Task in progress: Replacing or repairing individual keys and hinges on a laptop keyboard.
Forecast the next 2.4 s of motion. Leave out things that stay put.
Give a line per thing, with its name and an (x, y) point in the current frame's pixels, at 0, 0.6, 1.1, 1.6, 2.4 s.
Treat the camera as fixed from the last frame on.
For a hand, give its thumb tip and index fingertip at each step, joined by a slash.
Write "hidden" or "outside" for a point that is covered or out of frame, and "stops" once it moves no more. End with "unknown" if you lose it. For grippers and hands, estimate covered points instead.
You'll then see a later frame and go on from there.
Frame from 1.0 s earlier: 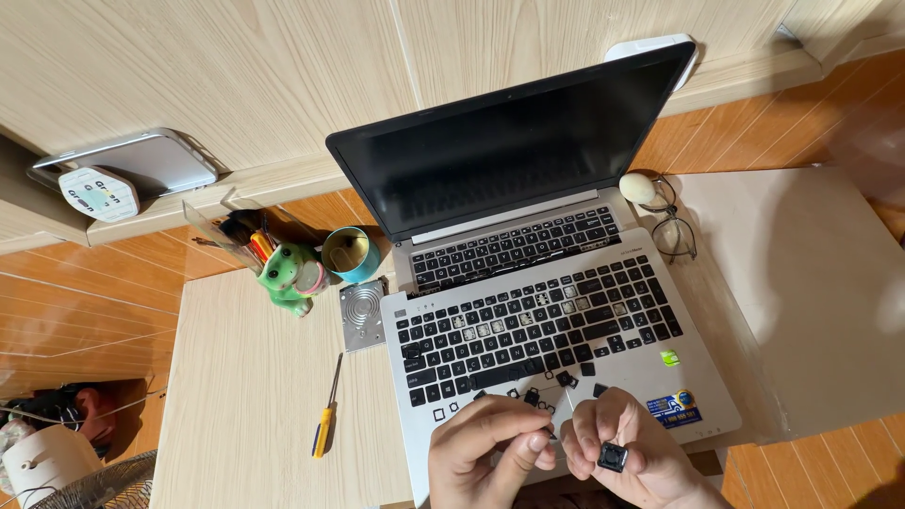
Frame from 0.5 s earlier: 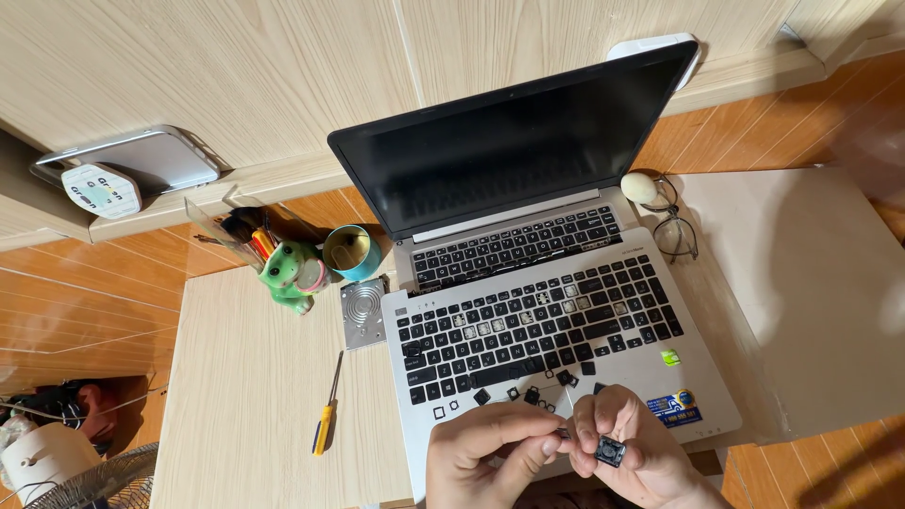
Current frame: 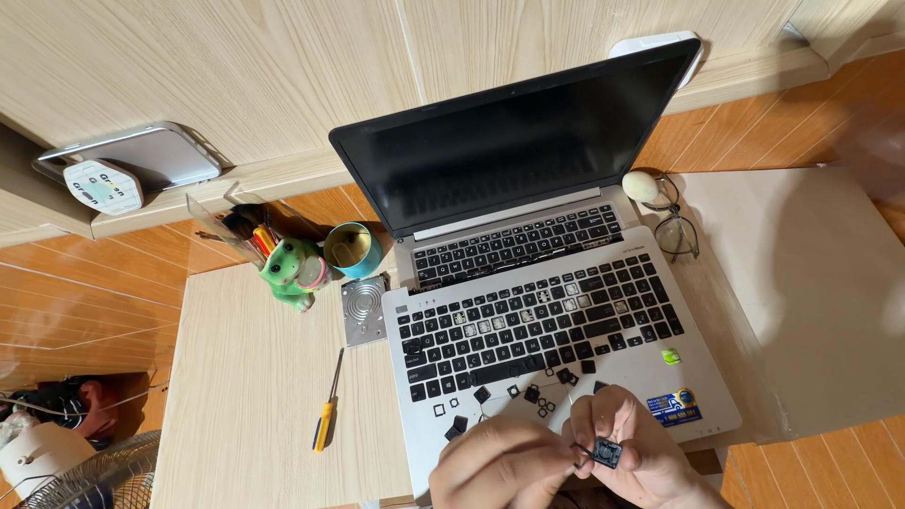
small black plastic key hinge: (583, 450) (588, 460) (569, 494) hidden hidden
left hand: (576, 460)/(565, 452) (580, 474)/(593, 480) (568, 476)/(550, 478) (590, 475)/(584, 466) (586, 485)/(590, 472)
right hand: (633, 457)/(606, 433) (624, 464)/(608, 437) (629, 463)/(610, 437) (628, 460)/(604, 437) (617, 468)/(605, 439)

